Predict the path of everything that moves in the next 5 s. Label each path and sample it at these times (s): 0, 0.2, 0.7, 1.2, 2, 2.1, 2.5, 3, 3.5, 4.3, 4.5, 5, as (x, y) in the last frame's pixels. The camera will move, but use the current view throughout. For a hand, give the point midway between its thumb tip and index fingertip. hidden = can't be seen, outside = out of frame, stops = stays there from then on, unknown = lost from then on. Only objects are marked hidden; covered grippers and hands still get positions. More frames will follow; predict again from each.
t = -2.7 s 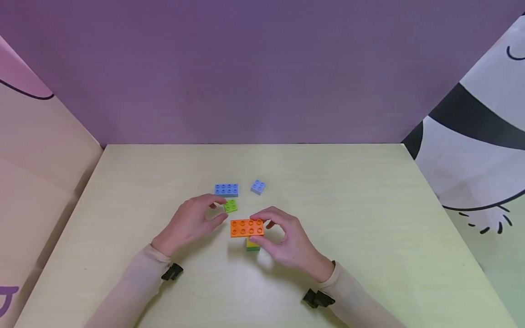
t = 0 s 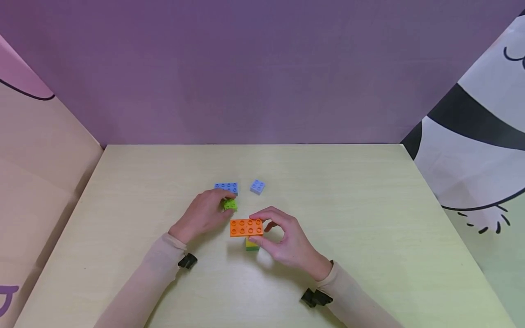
lime green 2x2 building plate: (230, 204) (227, 204) (218, 208) (214, 211) (214, 209) (214, 208) (217, 211) (218, 217) (220, 223) (222, 223) stops
left hand: (246, 203) (244, 204) (236, 207) (232, 212) (234, 207) (234, 206) (235, 209) (237, 214) (238, 218) (241, 219) (241, 220) (243, 226)

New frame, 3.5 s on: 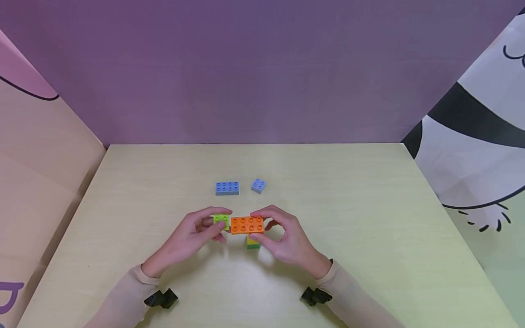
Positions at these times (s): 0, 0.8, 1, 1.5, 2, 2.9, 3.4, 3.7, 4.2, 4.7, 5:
left hand: (240, 217) (243, 217) (243, 218) (245, 224) stops
right hand: (261, 224) (261, 225) (261, 225) (261, 225) (261, 225) (261, 225) (260, 225) (260, 225) (261, 221) (260, 200) (255, 195)

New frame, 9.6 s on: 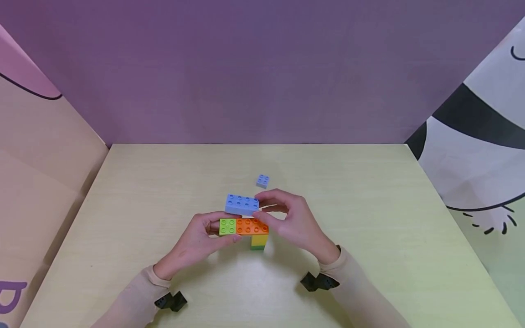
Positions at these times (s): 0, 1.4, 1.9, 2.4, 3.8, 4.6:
long blue 2x4 building brick: (242, 205) (235, 223) stops
left hand: (252, 227) (251, 228) (252, 227) (245, 218) (255, 221) (260, 225)
right hand: (264, 207) (258, 223) (258, 225) (258, 226) (260, 225) (262, 231)

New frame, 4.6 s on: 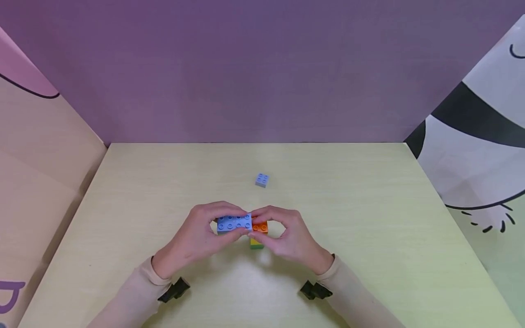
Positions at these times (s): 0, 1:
right hand: (261, 229) (281, 178)

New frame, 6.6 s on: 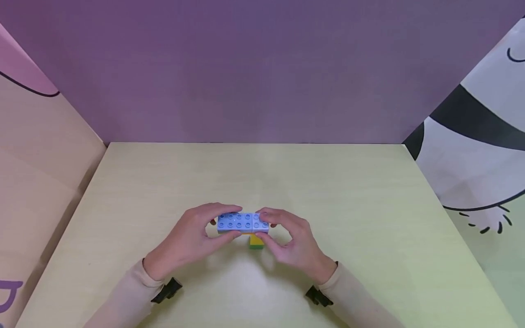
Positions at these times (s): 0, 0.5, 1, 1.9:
orange 2x4 building plate: (249, 233) (249, 233) (250, 229) (259, 196)
long blue 2x4 building brick: (235, 222) (234, 222) (235, 217) (246, 189)
small blue 2x2 building brick: (260, 222) (261, 224) (261, 218) (265, 190)
yellow and green brick tower: (256, 242) (256, 242) (258, 239) (267, 225)
left hand: (251, 222) (237, 223) (239, 216) (247, 193)
right hand: (269, 225) (271, 224) (271, 232) (280, 215)

